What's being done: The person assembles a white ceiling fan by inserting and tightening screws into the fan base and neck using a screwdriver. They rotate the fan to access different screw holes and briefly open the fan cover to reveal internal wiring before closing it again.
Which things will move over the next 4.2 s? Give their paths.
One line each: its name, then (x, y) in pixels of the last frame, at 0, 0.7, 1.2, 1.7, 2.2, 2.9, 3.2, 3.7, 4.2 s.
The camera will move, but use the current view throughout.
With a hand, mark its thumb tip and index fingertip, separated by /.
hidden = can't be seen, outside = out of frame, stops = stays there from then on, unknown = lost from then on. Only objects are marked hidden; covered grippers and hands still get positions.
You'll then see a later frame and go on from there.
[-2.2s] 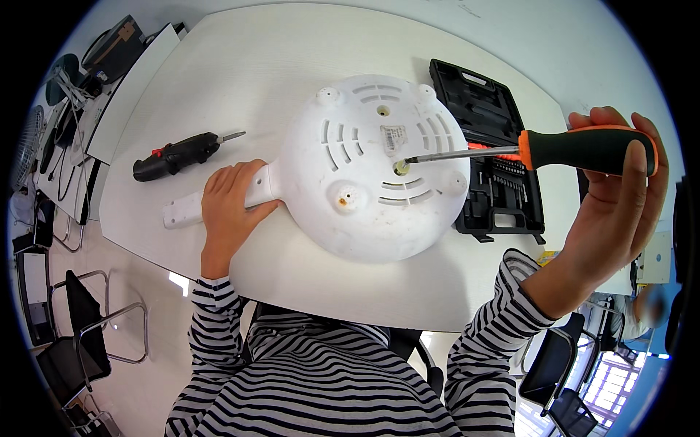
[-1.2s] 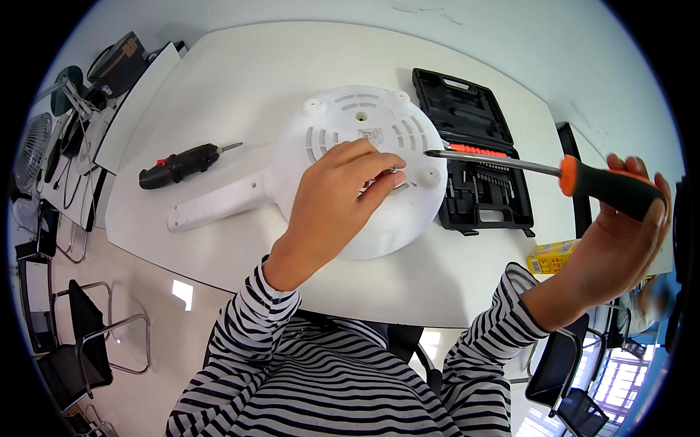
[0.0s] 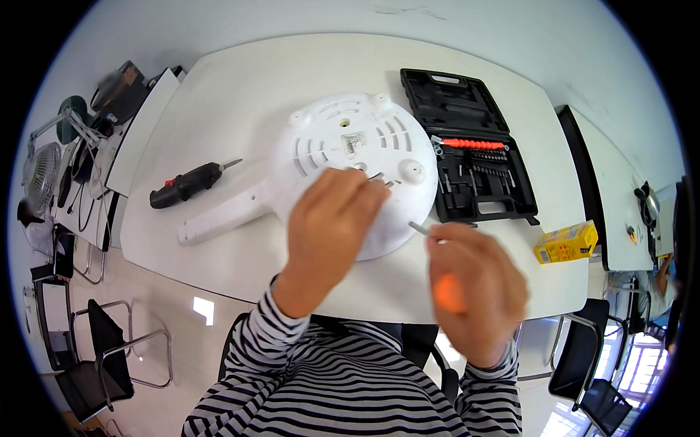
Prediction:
orange and dark green screwdriver: (446, 282) (480, 188) (489, 188) (486, 190) (490, 191) (439, 284) (444, 275) (446, 267) (453, 266)
small metal screw: (387, 186) (360, 178) hidden hidden hidden hidden hidden hidden hidden
left hand: (375, 195)/(376, 182) (359, 172)/(358, 165) (345, 186)/(352, 166) (355, 191)/(354, 172) (309, 206)/(315, 179) (236, 250)/(228, 228) (245, 230)/(234, 206) (241, 259)/(227, 240) (275, 265)/(264, 242)
right hand: (445, 241)/(449, 228) (468, 195)/(476, 180) (474, 190)/(483, 179) (469, 190)/(480, 181) (470, 187)/(481, 180) (412, 285)/(413, 276) (421, 279)/(419, 262) (429, 275)/(419, 261) (451, 141)/(454, 116)

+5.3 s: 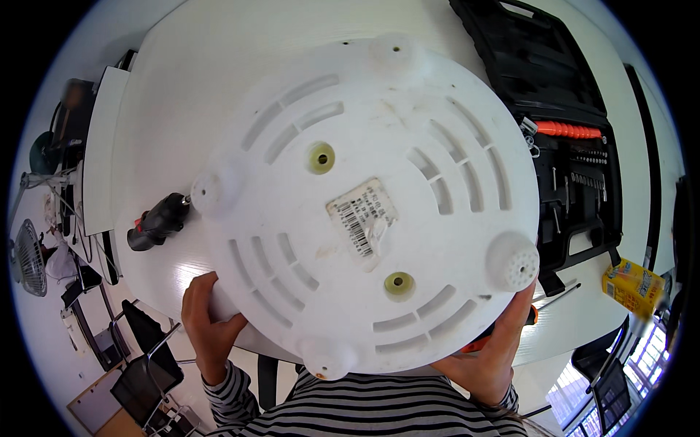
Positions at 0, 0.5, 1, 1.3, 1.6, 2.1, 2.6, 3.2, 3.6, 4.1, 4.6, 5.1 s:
white round appliance housing with handle: (366, 213) (371, 174) (394, 187) (395, 185) (400, 180) (411, 187) (410, 217) (372, 239) (363, 242) (358, 236) (364, 222) (385, 215)
left hand: (245, 309)/(218, 276) (313, 358)/(283, 310) (350, 332)/(308, 297) (345, 281)/(262, 229) (341, 278)/(262, 224) (332, 289)/(263, 230) (305, 292)/(276, 251) (310, 286)/(283, 242) (307, 291)/(281, 246) (307, 293)/(282, 247) stops
right hand: (414, 339)/(516, 258) (417, 338)/(458, 320) (394, 333)/(434, 325) (404, 332)/(442, 308) (417, 337)/(456, 302) (427, 354)/(470, 308) (422, 367)/(447, 326) (410, 378)/(435, 337) (407, 379)/(429, 337) (402, 375)/(422, 332) (399, 369)/(419, 326) (404, 373)/(426, 330)

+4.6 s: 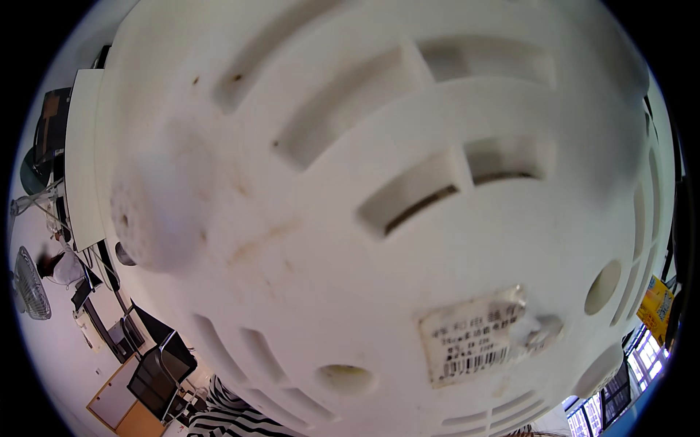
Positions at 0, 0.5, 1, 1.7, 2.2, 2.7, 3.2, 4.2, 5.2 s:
white round appliance housing with handle: (388, 219) (414, 210) (450, 178) hidden hidden hidden hidden hidden hidden
left hand: (322, 302)/(290, 255) (325, 299)/(294, 253) (349, 302)/(242, 214) (365, 288)/(283, 209) (374, 222)/(431, 157) (300, 199)/(353, 168) (372, 282)/(414, 233) (356, 286)/(394, 236) (378, 306)/(395, 248)
right hand: (426, 385)/(451, 344) (429, 387)/(457, 345) (467, 382)/(519, 334) (569, 413)/(614, 320) (564, 433)/(613, 344) (575, 423)/(621, 335) (580, 420)/(621, 336) (571, 430)/(619, 350) (580, 426)/(624, 348)

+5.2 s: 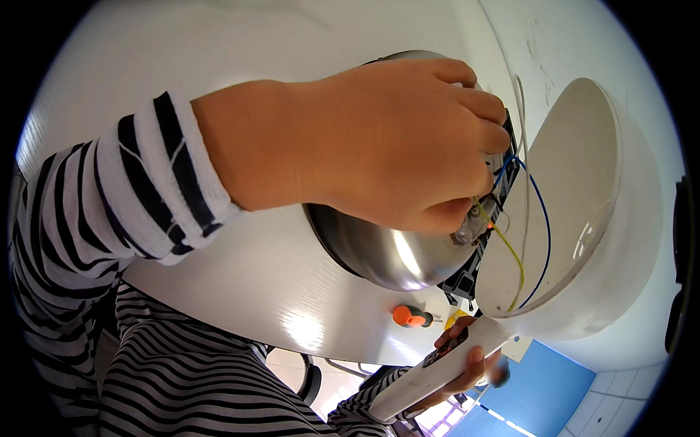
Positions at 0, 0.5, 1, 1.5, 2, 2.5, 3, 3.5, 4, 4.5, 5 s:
white round appliance housing with handle: (576, 219) (575, 216) (572, 223) (588, 244) (586, 243) (461, 206) (465, 203) (443, 206) (443, 209) (460, 200) (490, 199)
left hand: (460, 194)/(456, 177) (455, 191)/(451, 170) (246, 262)/(243, 142) (341, 284)/(363, 222) (384, 278)/(400, 232) (393, 292)/(387, 186) (426, 331)/(464, 181) (491, 313)/(528, 233) (499, 298)/(536, 252) (481, 283)/(533, 236) (497, 304)/(528, 239)
right hand: (484, 347)/(484, 315) (485, 350)/(485, 314) (478, 357)/(471, 323) (467, 377)/(454, 344) (467, 373)/(469, 338) (417, 334)/(451, 309) (402, 347)/(438, 310) (379, 354)/(411, 318) (408, 352)/(431, 312) (473, 345)/(488, 306) (504, 300)/(536, 267)

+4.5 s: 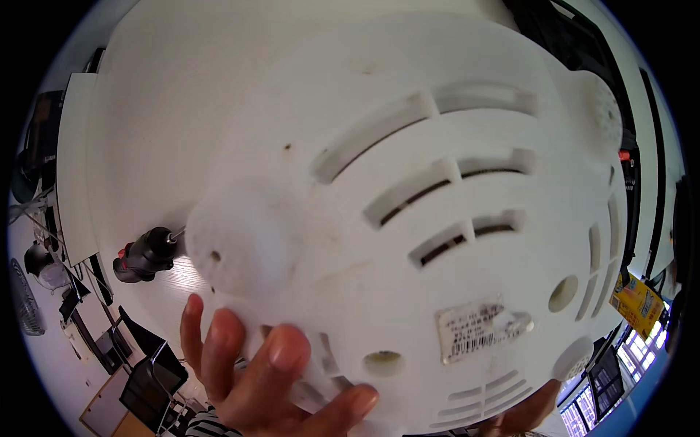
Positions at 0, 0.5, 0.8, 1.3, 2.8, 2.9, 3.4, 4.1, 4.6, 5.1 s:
white round appliance housing with handle: (410, 235) (439, 222) (468, 182) (465, 197) (466, 229) (463, 235) (443, 225) (436, 227) (436, 207) (413, 215)
left hand: (373, 387)/(348, 381) (379, 419)/(356, 379) (378, 389)/(355, 393) (374, 400)/(356, 353) (302, 379)/(317, 230) (277, 369)/(301, 212) (176, 115)/(290, 74) (289, 230)/(339, 201) (303, 235)/(350, 206) (221, 335)/(258, 292)
right hand: (475, 416)/(539, 354) (499, 387)/(605, 311) (503, 431)/(599, 343) (503, 409)/(578, 375) (513, 405)/(586, 299) (494, 404)/(598, 292) (464, 364)/(508, 338) (473, 367)/(514, 324) (470, 360)/(518, 315) (452, 358)/(506, 313)

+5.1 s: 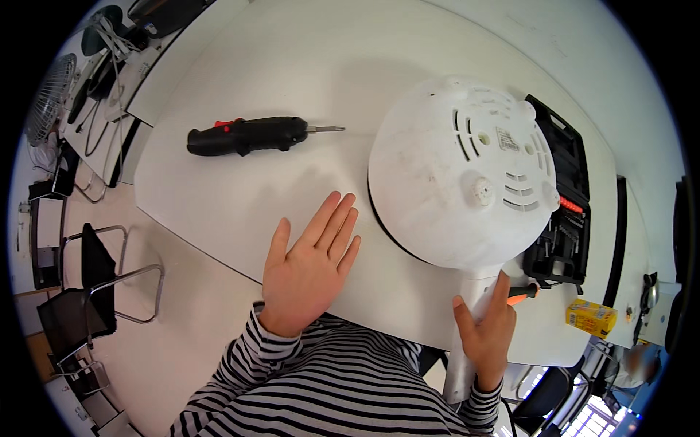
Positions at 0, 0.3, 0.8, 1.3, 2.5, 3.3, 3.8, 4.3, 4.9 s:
orange and dark green screwdriver: (525, 293) (525, 293) (525, 293) (525, 293) (514, 278) (546, 389) (536, 378) (534, 372) (550, 371)
small metal screw: hidden hidden hidden hidden hidden hidden (496, 332) (479, 323) (476, 299)
right hand: (458, 300)/(497, 266) (448, 295)/(488, 263) (453, 288)/(498, 262) (500, 390)/(491, 317) (511, 284)/(512, 285) (547, 414)/(554, 395) (545, 408)/(560, 379) (547, 403)/(563, 375) (562, 403)/(577, 375)

